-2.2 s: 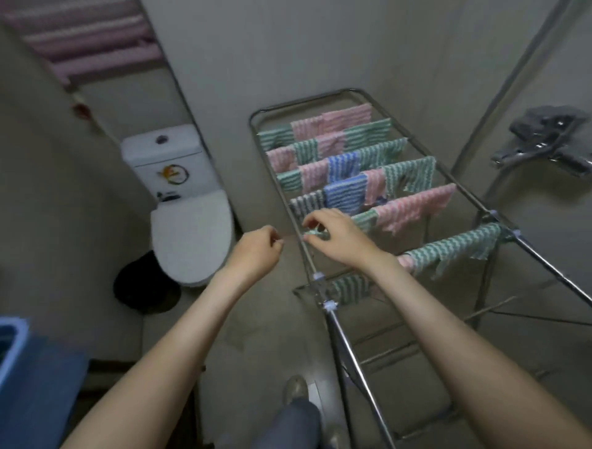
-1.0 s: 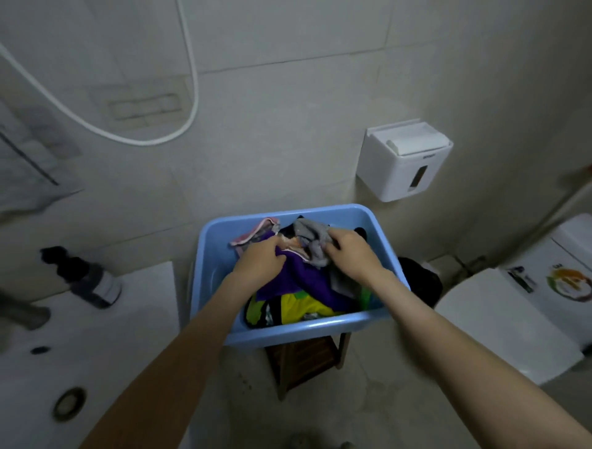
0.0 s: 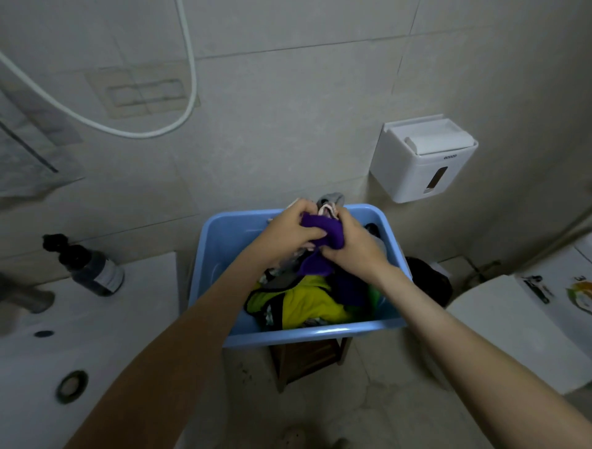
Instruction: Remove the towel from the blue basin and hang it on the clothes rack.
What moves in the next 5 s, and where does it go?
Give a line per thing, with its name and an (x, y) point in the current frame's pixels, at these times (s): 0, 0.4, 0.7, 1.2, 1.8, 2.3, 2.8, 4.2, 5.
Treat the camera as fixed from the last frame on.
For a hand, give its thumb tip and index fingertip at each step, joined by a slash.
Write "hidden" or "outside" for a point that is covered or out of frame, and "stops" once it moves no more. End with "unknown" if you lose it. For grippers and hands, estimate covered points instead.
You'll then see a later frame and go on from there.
green and white zigzag towel: hidden (260, 275) (268, 254) (268, 255) (265, 243) (303, 258) (537, 379) hidden outside
multicolored striped towel: (326, 209) (341, 214) (334, 231) (346, 236) stops
gray cloth: (333, 201) (347, 204) (339, 218) (367, 251) stops
purple cloth: (324, 239) (345, 242) (332, 262) (348, 262) stops
gray cloth with pink trim: (285, 259) (304, 246) (297, 251) (287, 265) (303, 240) stops
left hand: (324, 232)/(319, 220) (276, 250)/(269, 252) (263, 267)/(264, 265) (264, 266)/(260, 265) (252, 228)/(260, 215) (320, 238)/(320, 236) (524, 353)/(536, 337) unknown
right hand: (319, 248)/(328, 214) (348, 247)/(351, 220) (326, 271)/(342, 221) (287, 261)/(284, 242) (262, 241)/(274, 230) (338, 227)/(347, 224) (584, 350)/(578, 346) unknown

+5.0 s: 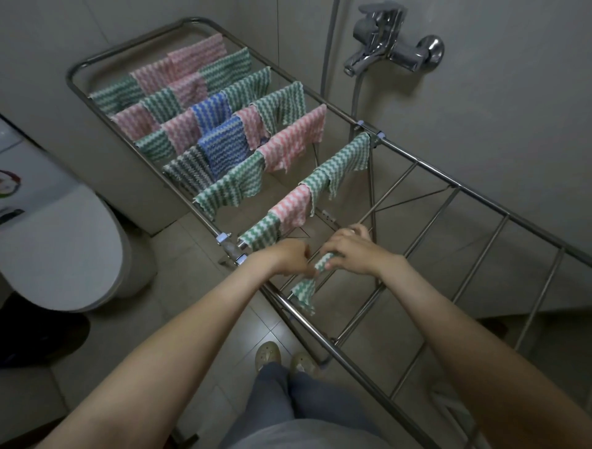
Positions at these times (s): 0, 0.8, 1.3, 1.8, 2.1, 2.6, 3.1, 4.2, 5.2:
left hand: (316, 271)/(306, 259) (155, 259)/(152, 258) outside outside outside outside outside unknown
right hand: (323, 266)/(319, 257) (158, 262)/(143, 246) outside outside outside outside outside unknown

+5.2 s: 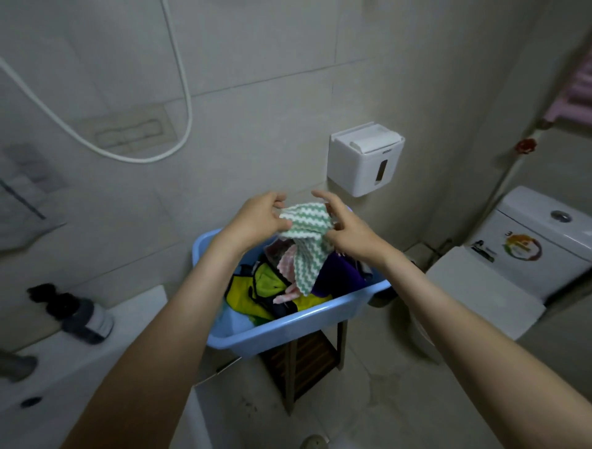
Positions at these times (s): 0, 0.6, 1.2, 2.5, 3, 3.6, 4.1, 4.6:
green and white zigzag towel: (308, 239) (286, 244) (290, 256) (383, 230) outside hidden hidden outside
left hand: (292, 221)/(285, 197) (263, 209)/(259, 211) (287, 230)/(282, 234) (350, 212)/(345, 221) (588, 323)/(576, 330) unknown
right hand: (328, 232)/(311, 200) (298, 221)/(318, 215) (291, 228)/(287, 216) (448, 214)/(443, 212) outside unknown

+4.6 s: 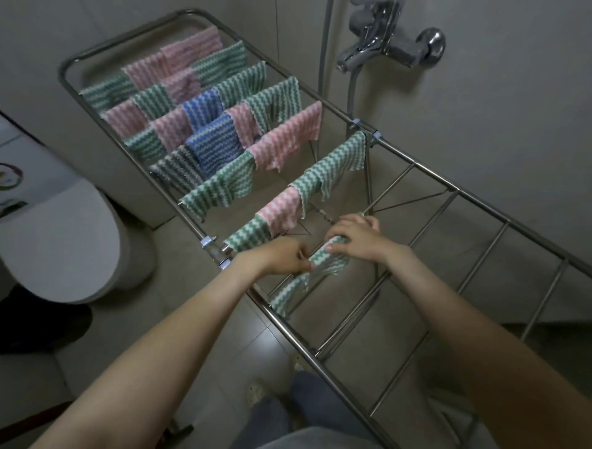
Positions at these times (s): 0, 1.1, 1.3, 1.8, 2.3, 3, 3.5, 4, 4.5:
pink and white zigzag towel: outside outside outside outside outside hidden hidden outside (286, 211)
left hand: (316, 264)/(304, 260) outside outside outside outside unknown
right hand: (322, 247)/(323, 240) outside outside outside outside unknown

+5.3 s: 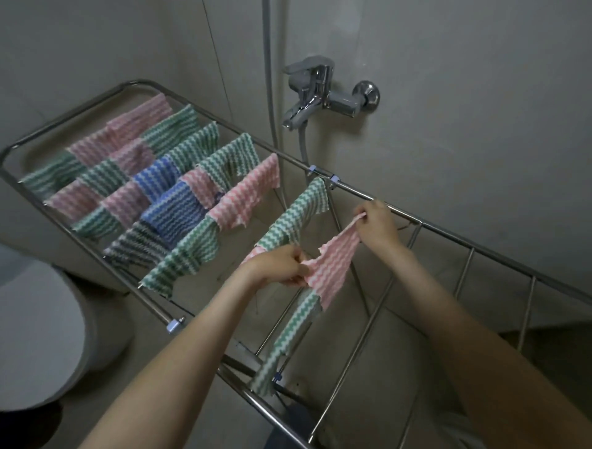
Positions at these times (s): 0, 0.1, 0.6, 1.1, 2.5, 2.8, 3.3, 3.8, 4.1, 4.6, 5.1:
pink and white zigzag towel: (333, 261) (336, 255) (383, 259) (329, 254) (328, 286) stops
left hand: (311, 271)/(305, 269) (319, 270)/(316, 265) (363, 272)/(364, 266) (308, 263)/(307, 262) (253, 276)/(250, 267) (73, 411)/(77, 392) outside unknown
right hand: (366, 221)/(356, 215) (364, 217)/(354, 211) (416, 220)/(409, 217) (357, 222)/(353, 220) (265, 272)/(263, 244) (79, 410)/(80, 374) outside outside unknown

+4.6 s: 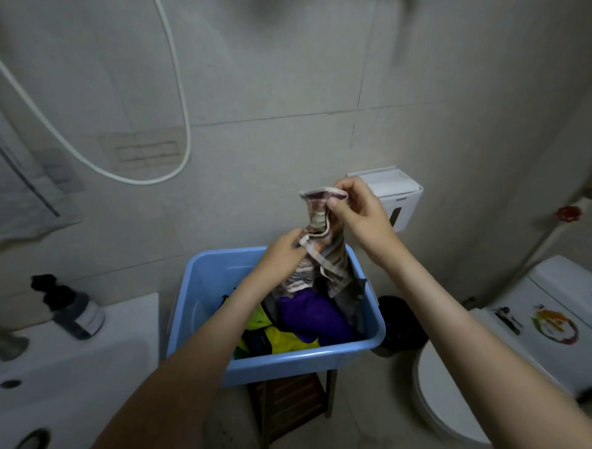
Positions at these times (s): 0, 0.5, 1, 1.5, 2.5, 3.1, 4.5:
multicolored striped towel: (319, 245) (325, 237) (420, 299) outside hidden hidden hidden
left hand: (312, 242)/(312, 237) (342, 231)/(337, 219) (462, 245)/(462, 249) outside unknown
right hand: (327, 200)/(332, 195) (365, 200)/(364, 200) (452, 297)/(458, 272) outside unknown

